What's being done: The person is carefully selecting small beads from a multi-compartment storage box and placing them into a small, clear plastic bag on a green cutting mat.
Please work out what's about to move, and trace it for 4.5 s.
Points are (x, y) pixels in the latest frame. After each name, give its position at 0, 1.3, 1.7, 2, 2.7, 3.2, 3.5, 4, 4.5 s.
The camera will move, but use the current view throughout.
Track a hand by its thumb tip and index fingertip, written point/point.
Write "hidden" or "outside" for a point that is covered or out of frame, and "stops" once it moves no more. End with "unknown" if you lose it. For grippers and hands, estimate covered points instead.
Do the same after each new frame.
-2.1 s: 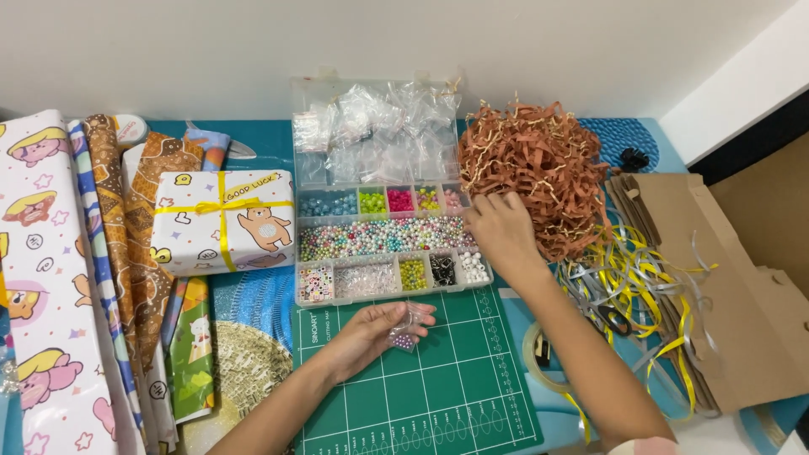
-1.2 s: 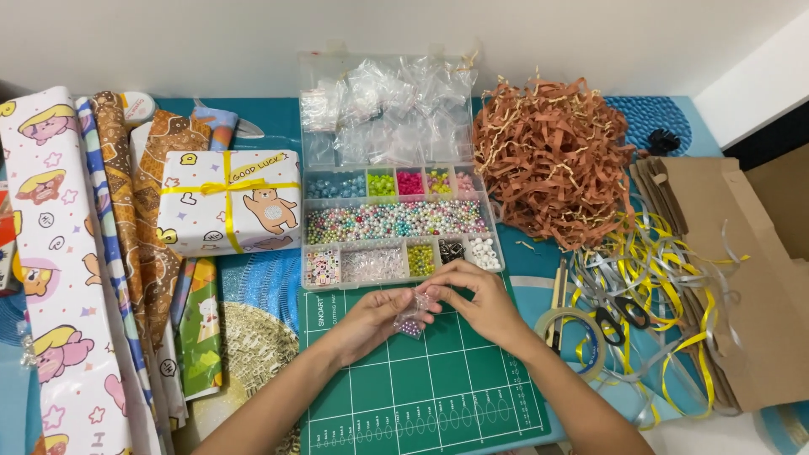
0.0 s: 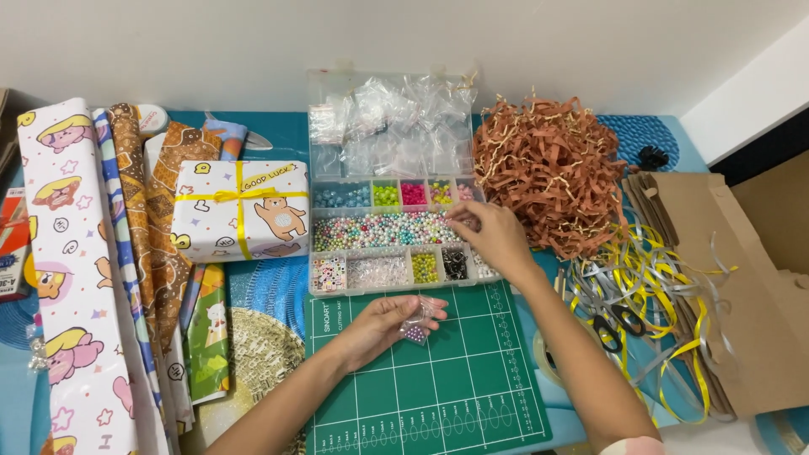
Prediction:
right hand: (451, 229)/(449, 221) (462, 237)/(454, 225) (460, 232)/(457, 224) (470, 230)/(472, 226) (468, 234)/(471, 244) (468, 237)/(472, 244) (472, 239)/(473, 245) (454, 260)/(451, 256) (435, 295)/(430, 295)

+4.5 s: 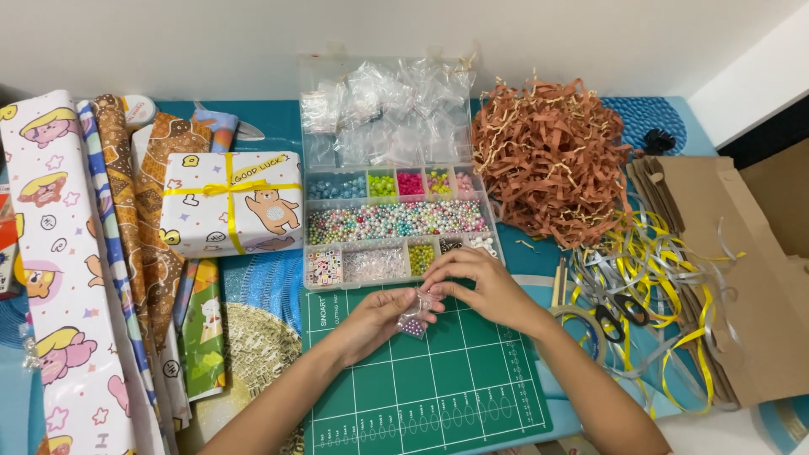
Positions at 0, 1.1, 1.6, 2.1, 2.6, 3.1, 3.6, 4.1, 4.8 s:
right hand: (431, 288)/(427, 289) (470, 226)/(458, 230) (473, 227)/(466, 233) (460, 229)/(465, 234) (449, 229)/(450, 225) (442, 229)/(448, 223) (447, 224)/(447, 218) (449, 229)/(453, 232) (452, 224)/(476, 241)

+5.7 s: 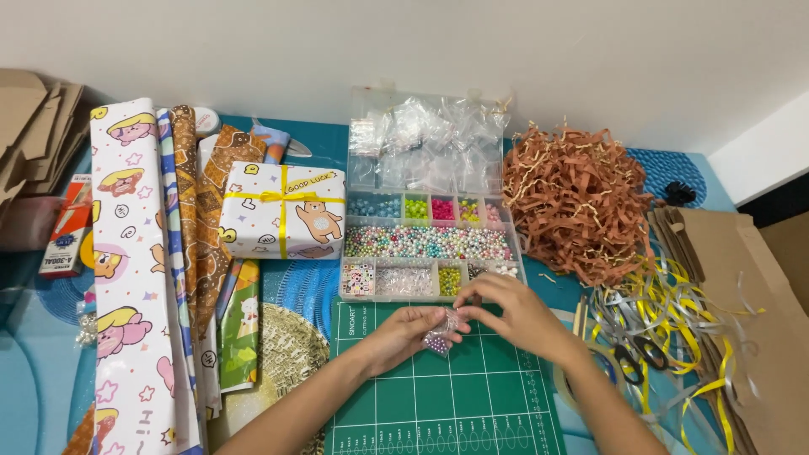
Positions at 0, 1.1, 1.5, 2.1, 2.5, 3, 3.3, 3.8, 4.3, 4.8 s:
right hand: (463, 311)/(457, 306) (488, 244)/(482, 232) (483, 231)/(462, 225) (475, 275)/(469, 271) (465, 306)/(454, 303) (450, 276)/(441, 267) (404, 243)/(399, 239) (401, 248)/(399, 238) (405, 236)/(400, 234) (378, 238)/(372, 231)

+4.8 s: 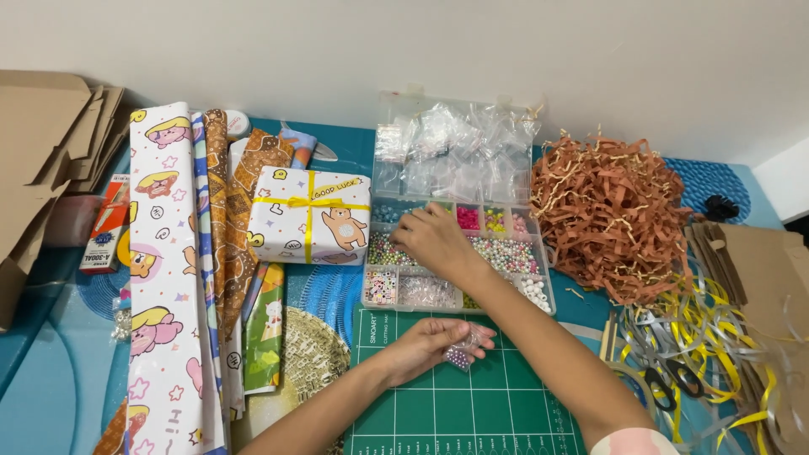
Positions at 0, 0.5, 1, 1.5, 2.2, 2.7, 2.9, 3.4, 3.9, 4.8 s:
right hand: (400, 246)/(395, 238) (404, 246)/(406, 240) (489, 320)/(481, 313) (487, 321)/(475, 319) (427, 239)/(413, 235) (415, 235)/(413, 233) (428, 224)/(411, 235) (426, 228)/(418, 230) (422, 231)/(419, 238) (432, 228)/(444, 237)

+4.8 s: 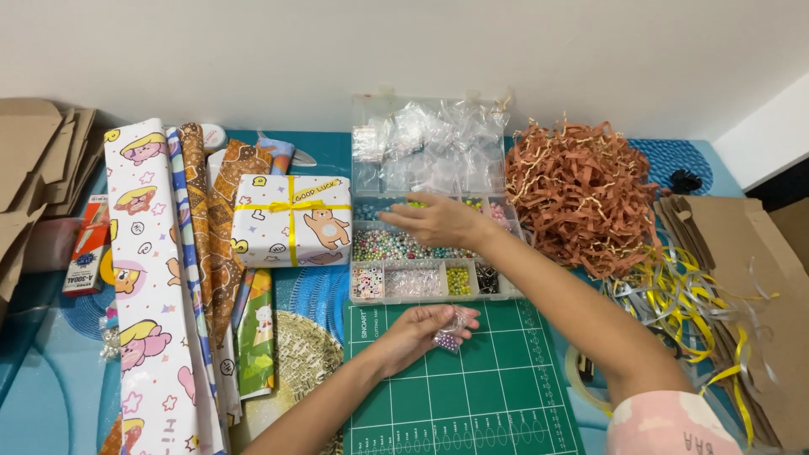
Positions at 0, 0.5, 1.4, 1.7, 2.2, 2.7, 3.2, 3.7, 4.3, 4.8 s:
right hand: (413, 222)/(425, 230) (467, 301)/(467, 298) (441, 236)/(430, 236) (426, 239)/(405, 238) (438, 230)/(411, 240) (375, 261)/(374, 249) (374, 254)/(370, 244) (371, 253)/(367, 244) (436, 261)/(436, 254) (468, 304)/(466, 302)

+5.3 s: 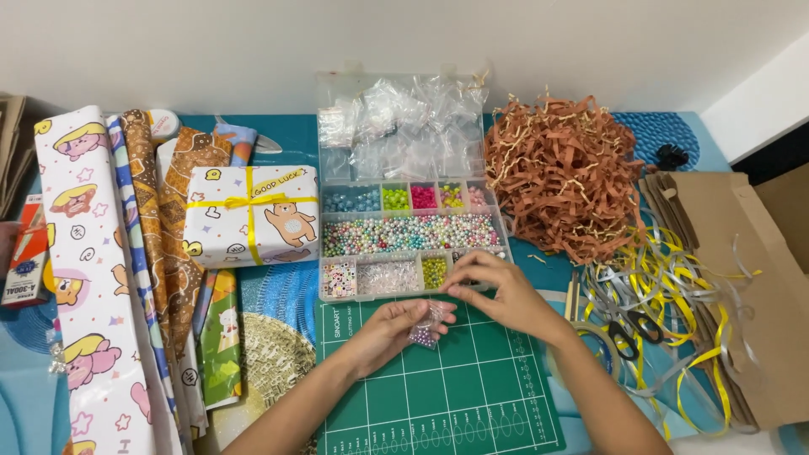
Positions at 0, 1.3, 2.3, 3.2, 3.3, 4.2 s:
right hand: (452, 292)/(443, 291) (446, 269)/(447, 260) (444, 301)/(437, 300) (405, 220)/(393, 221) (398, 223)/(390, 219) (450, 307)/(439, 303)

